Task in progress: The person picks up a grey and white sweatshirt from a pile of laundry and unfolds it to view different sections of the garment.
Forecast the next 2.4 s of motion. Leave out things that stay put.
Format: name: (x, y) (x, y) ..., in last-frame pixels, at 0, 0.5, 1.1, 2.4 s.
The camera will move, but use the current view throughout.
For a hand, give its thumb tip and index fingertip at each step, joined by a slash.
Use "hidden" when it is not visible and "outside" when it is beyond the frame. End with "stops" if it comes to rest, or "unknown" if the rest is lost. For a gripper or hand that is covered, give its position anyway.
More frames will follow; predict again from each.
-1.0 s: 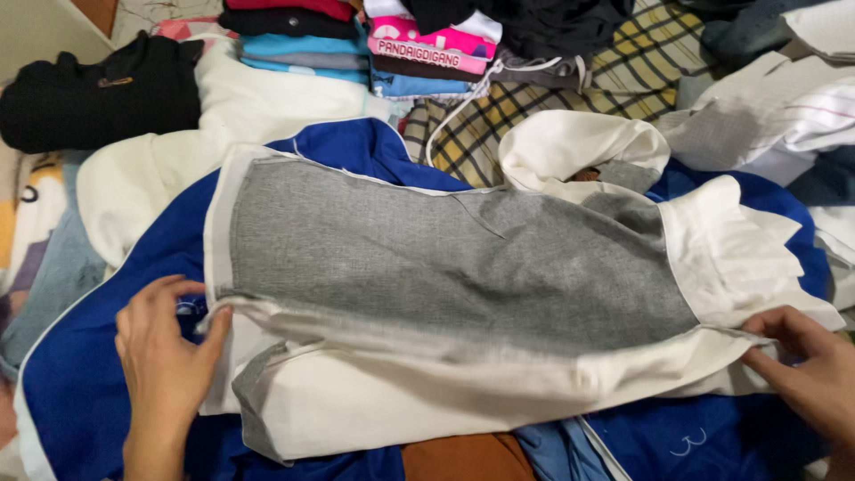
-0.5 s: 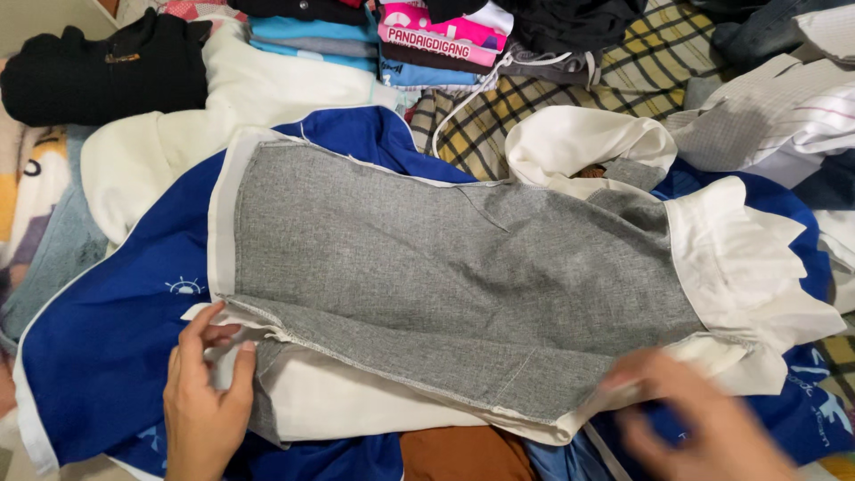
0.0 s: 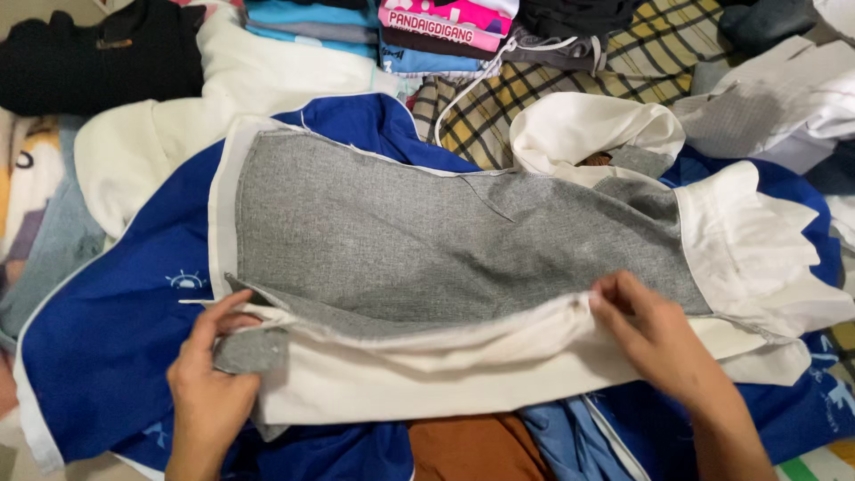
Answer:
grey and white sweatshirt: (492, 278) (464, 259) (470, 251) (489, 272)
left hand: (252, 359)/(240, 294) (293, 279)/(293, 266) (523, 282)/(510, 241) (174, 342)/(167, 329)
right hand: (596, 306)/(598, 299) (567, 252)/(575, 245) (749, 389)/(775, 360) unknown

